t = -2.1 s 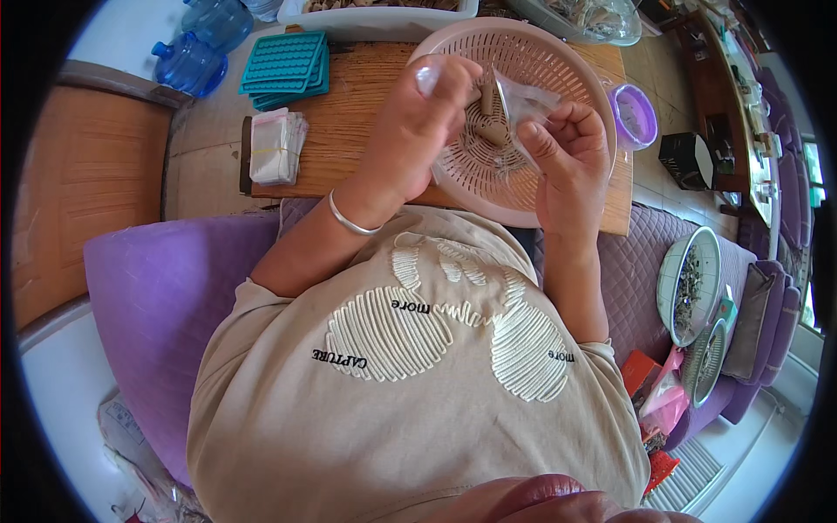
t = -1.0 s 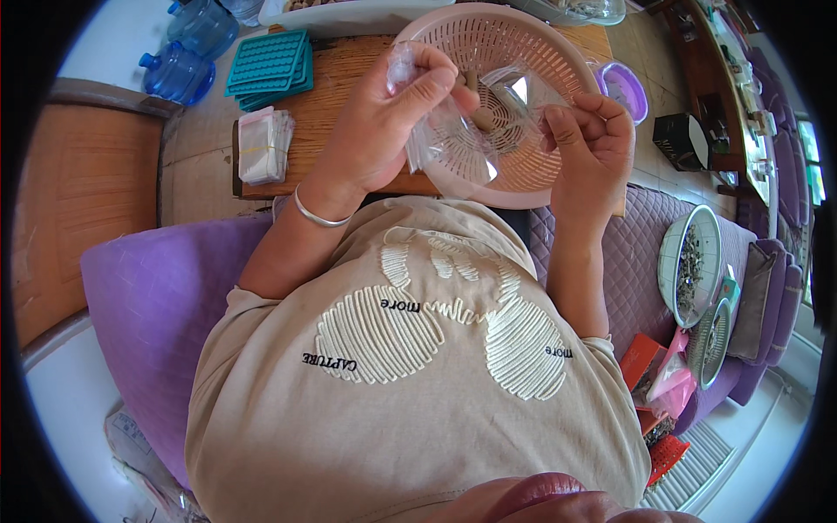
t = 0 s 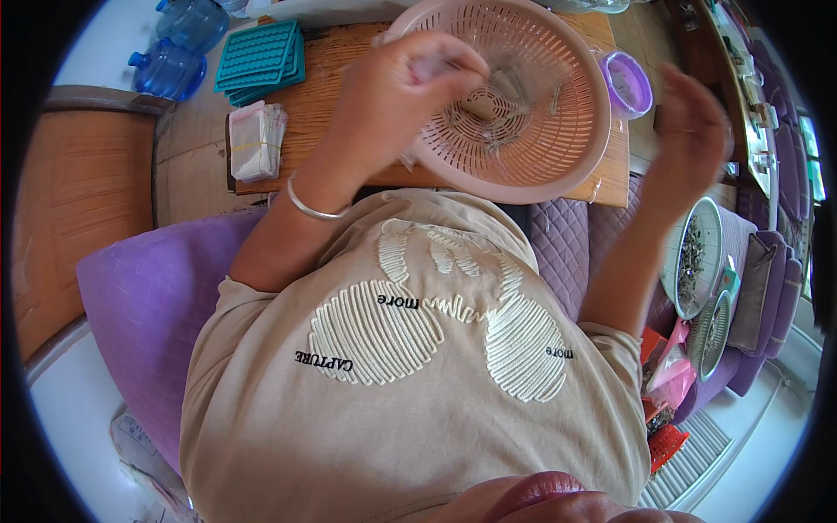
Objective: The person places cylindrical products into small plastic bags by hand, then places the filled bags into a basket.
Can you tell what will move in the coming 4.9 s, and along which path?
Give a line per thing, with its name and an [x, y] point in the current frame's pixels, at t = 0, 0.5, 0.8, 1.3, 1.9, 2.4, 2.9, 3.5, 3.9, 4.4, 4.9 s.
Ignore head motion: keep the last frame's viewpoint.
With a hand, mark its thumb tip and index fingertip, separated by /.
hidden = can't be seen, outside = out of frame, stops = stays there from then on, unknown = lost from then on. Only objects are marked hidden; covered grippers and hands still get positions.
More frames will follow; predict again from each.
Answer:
bunch of small clear plastic bags: [424, 71] [374, 58] [362, 60] [441, 74] [440, 72] [434, 54] [389, 37] [393, 94] [413, 91] [416, 94] [380, 56]
small clear plastic bag: [521, 73] [463, 34] [437, 29] [517, 46] [526, 42] [509, 49] [462, 39] [476, 65] [476, 98] [476, 95] [454, 57]
brown cylindrical tube: hidden hidden [504, 56] [574, 42] [540, 92] [525, 96] [623, 24] hidden hidden hidden hidden
small metal clip: hidden hidden hidden [538, 84] [525, 105] [524, 106] [617, 21] hidden hidden hidden hidden
left hand: [476, 90]/[480, 82] [424, 47]/[429, 50] [415, 48]/[414, 44] [512, 82]/[474, 39] [507, 86]/[480, 47] [488, 64]/[468, 57] outside [441, 66]/[436, 63] [453, 104]/[445, 101] [457, 103]/[446, 99] [423, 57]/[413, 61]
right hand: [672, 92]/[680, 79] [518, 85]/[521, 77] [517, 68]/[519, 45] [566, 68]/[594, 40] [546, 125]/[560, 88] [564, 107]/[547, 85] [648, 51]/[645, 38] unknown

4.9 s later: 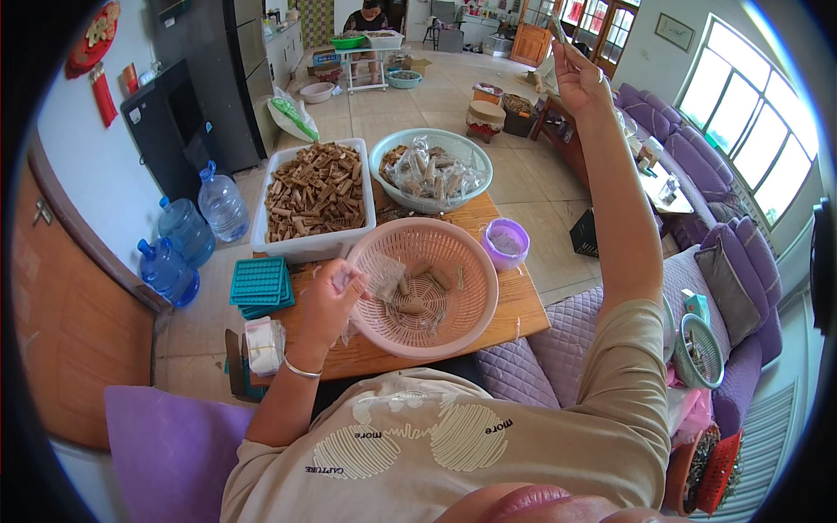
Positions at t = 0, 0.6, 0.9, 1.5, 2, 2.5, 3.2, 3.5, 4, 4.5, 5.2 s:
bunch of small clear plastic bags: [343, 282] [375, 262] [378, 263] [378, 260] [378, 257] [378, 269] [385, 277] [377, 274] [379, 287] [381, 289] [377, 300]
small clear plastic bag: [382, 275] [388, 250] [385, 251] [386, 252] [395, 270] [399, 281] [408, 289] [405, 297] [411, 295] [409, 296] [411, 304]
brown cylindrical tube: [558, 30] [392, 216] [387, 231] [384, 230] [392, 255] [396, 270] [403, 277] [399, 302] [404, 299] [405, 301] [407, 311]
small metal clip: hidden hidden hidden hidden hidden [401, 263] [407, 271] [408, 294] [415, 289] [416, 294] [421, 300]
left hand: [366, 279]/[361, 282] [382, 265]/[369, 252] [379, 269]/[366, 258] [383, 253]/[373, 237] [395, 273]/[384, 236] [402, 286]/[392, 253] [411, 295]/[399, 265] [405, 275]/[402, 273] [411, 305]/[403, 263] [414, 304]/[400, 259] [413, 312]/[399, 269]
right hand: [567, 44]/[564, 42] [411, 225]/[411, 209] [408, 237]/[399, 223] [403, 236]/[392, 229] [403, 252]/[395, 238] [409, 266]/[404, 252] [411, 276]/[406, 261] [413, 276]/[404, 267] [422, 271]/[410, 266] [431, 275]/[420, 269] [465, 256]/[465, 250]

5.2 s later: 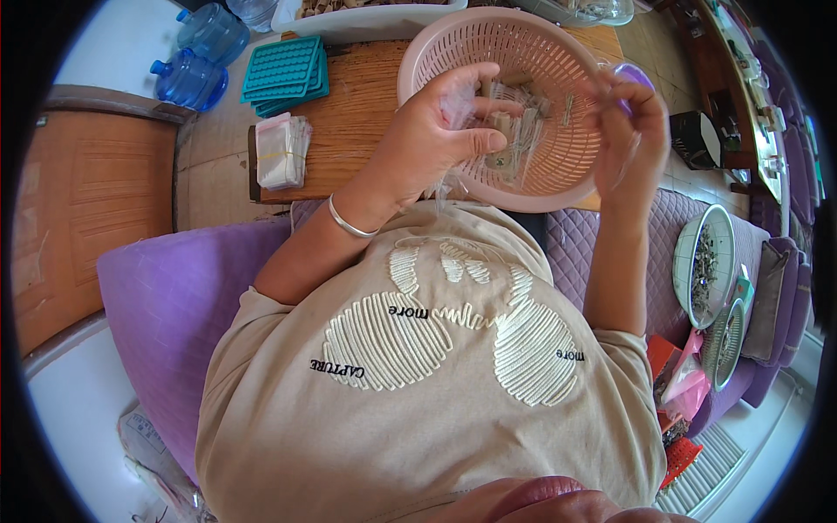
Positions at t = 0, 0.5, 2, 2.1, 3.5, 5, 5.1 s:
bunch of small clear plastic bags: [455, 110] [452, 111] [448, 155] [447, 147] [444, 84] [416, 87] [410, 84]
small clear plastic bag: [510, 131] [511, 131] [513, 161] [511, 159] hidden hidden hidden
brown cylindrical tube: [500, 139] [498, 134] [503, 168] [502, 166] hidden hidden hidden
small metal clip: [527, 131] [517, 133] [519, 169] [519, 167] hidden hidden hidden
small clear plastic bag: hidden hidden hidden hidden [475, 118] [487, 68] [477, 62]
left hand: [512, 146]/[502, 73] [504, 133]/[496, 98] [480, 154]/[489, 153] [480, 151]/[488, 150] [461, 57]/[472, 46] [463, 93]/[468, 85] [453, 86]/[458, 82]
right hand: [605, 96]/[610, 89] [533, 123]/[539, 107] [548, 137]/[549, 128] [549, 136]/[549, 128] [494, 118]/[498, 115] [579, 94]/[580, 80] [562, 112]/[564, 98]

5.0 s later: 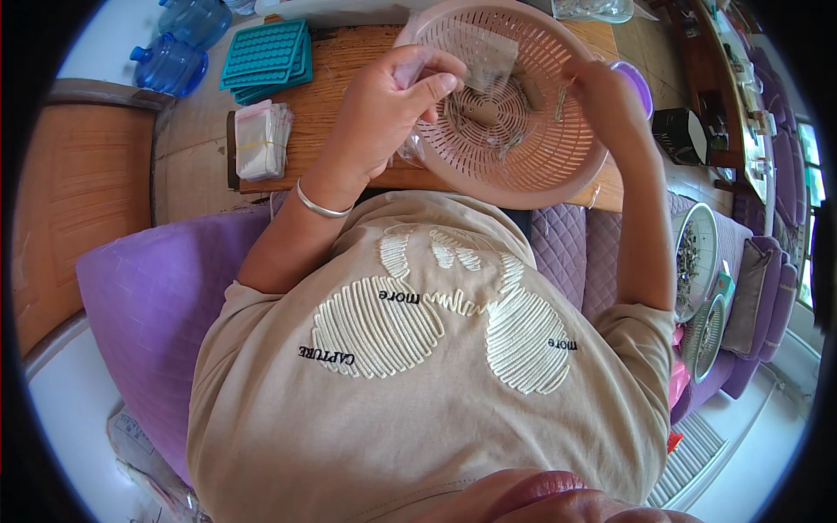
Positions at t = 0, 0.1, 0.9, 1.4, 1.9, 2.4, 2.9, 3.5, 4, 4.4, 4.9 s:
bunch of small clear plastic bags: [408, 76] [401, 72] [478, 128] [461, 83] [467, 83] [411, 82] [487, 87] [493, 106] [488, 107] [480, 88] [495, 116]
small clear plastic bag: [484, 59] [474, 52] [517, 77] [519, 55] [497, 49] [500, 66] [504, 68] [520, 105] [516, 126] [511, 132] [515, 134]
brown cylindrical tube: [531, 92] [531, 92] [515, 73] [510, 83] [559, 87] [515, 77] [517, 81] [524, 89] [504, 117] [497, 131] [492, 151]
small metal clip: [561, 103] [562, 100] [569, 45] [538, 85] [577, 82] [512, 65] [522, 62] [535, 83] hidden hidden hidden
left hand: [457, 84]/[462, 75] [447, 76]/[452, 71] [503, 74]/[514, 84] [519, 91]/[510, 75] [497, 91]/[486, 76] [483, 106]/[488, 86] [505, 93]/[498, 49] [513, 129]/[521, 71] [521, 139]/[524, 87] [518, 108]/[518, 99] [517, 151]/[518, 66]
right hand: [573, 89]/[576, 75] [555, 105]/[557, 91] [572, 87]/[583, 67] [559, 111]/[567, 98] [562, 117]/[587, 100] [538, 99]/[544, 80] [538, 104]/[544, 75] [537, 107]/[550, 83] [536, 106]/[548, 93] [538, 113]/[553, 102] [550, 111]/[555, 100]

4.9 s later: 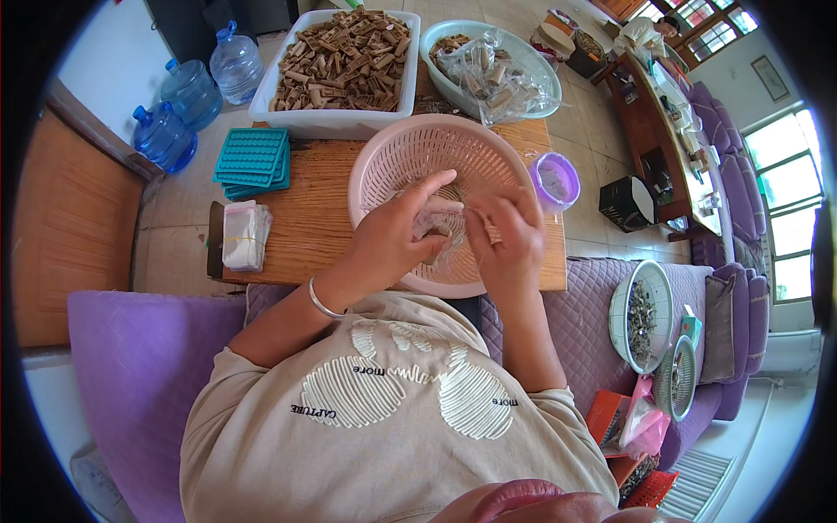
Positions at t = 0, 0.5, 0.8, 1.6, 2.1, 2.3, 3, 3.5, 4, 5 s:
bunch of small clear plastic bags: [432, 222] [433, 243] [409, 200] [407, 231] [406, 213] [401, 211] [396, 209] [402, 213] [406, 201] [391, 220]
small clear plastic bag: [447, 235] [443, 256] [441, 220] [436, 247] [443, 238] [444, 235] [439, 228] [437, 233] [444, 225] [450, 249]
brown cylindrical tube: [438, 252] [435, 270] [432, 228] [429, 259] [441, 249] [438, 246] [434, 235] [435, 241] [441, 234] [449, 258]
small metal clip: hidden hidden [445, 234] hidden hidden hidden hidden hidden hidden [435, 259]
left hand: [450, 249]/[448, 179] [443, 268]/[449, 190] [452, 226]/[427, 150] [445, 259]/[438, 186] [448, 239]/[438, 198] [446, 234]/[433, 195] [443, 227]/[427, 193] [445, 234]/[431, 198] [449, 223]/[436, 187] [425, 222]/[426, 218]
right hand: [474, 213]/[476, 204] [479, 216]/[481, 211] [493, 201]/[497, 191] [517, 201]/[527, 193] [465, 232]/[473, 216] [464, 223]/[470, 217] [466, 226]/[472, 223] [454, 227]/[461, 226] [460, 213]/[466, 211] [481, 228]/[490, 208]

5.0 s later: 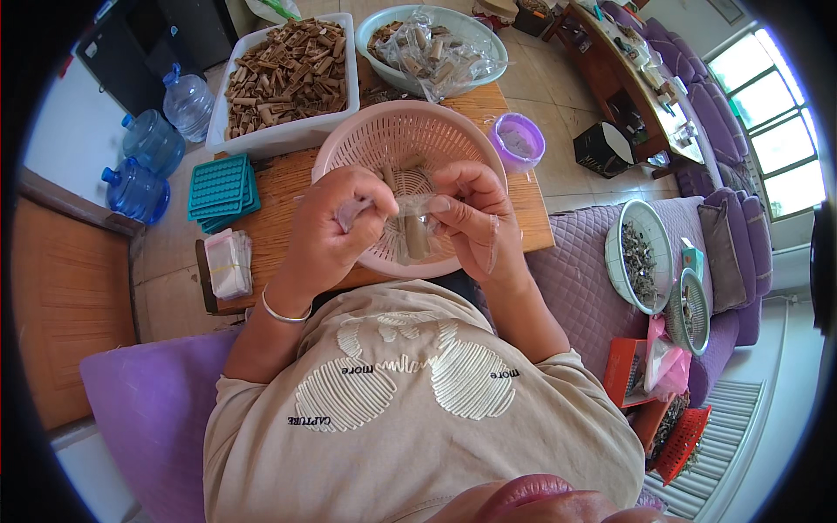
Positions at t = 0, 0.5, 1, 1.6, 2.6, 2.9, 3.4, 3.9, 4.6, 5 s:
bunch of small clear plastic bags: [351, 213] [349, 210] [385, 264] [376, 197] [357, 180] [362, 177] [336, 191] [355, 169] [338, 168] [362, 184]
small clear plastic bag: [415, 228] [413, 222] [446, 71] hidden hidden hidden hidden hidden hidden hidden
small clear plastic bag: hidden hidden hidden [399, 236] [408, 191] [411, 195] [415, 175] [409, 162] [368, 146] [394, 149]
left hand: [384, 207]/[383, 204] [378, 208]/[380, 211] [403, 267]/[416, 257] [404, 195]/[402, 166] [397, 181]/[391, 182] [408, 184]/[393, 161] [388, 185]/[373, 162] [376, 185]/[375, 174] [364, 166]/[361, 159] [390, 172]/[393, 162]
right hand: [441, 200]/[446, 179] [433, 195]/[437, 183] [457, 73]/[468, 59] [400, 230]/[409, 217] [427, 205]/[431, 186] [426, 192]/[438, 170] [433, 184]/[454, 153] [430, 162]/[442, 135] [421, 158]/[421, 135] [431, 162]/[439, 142]

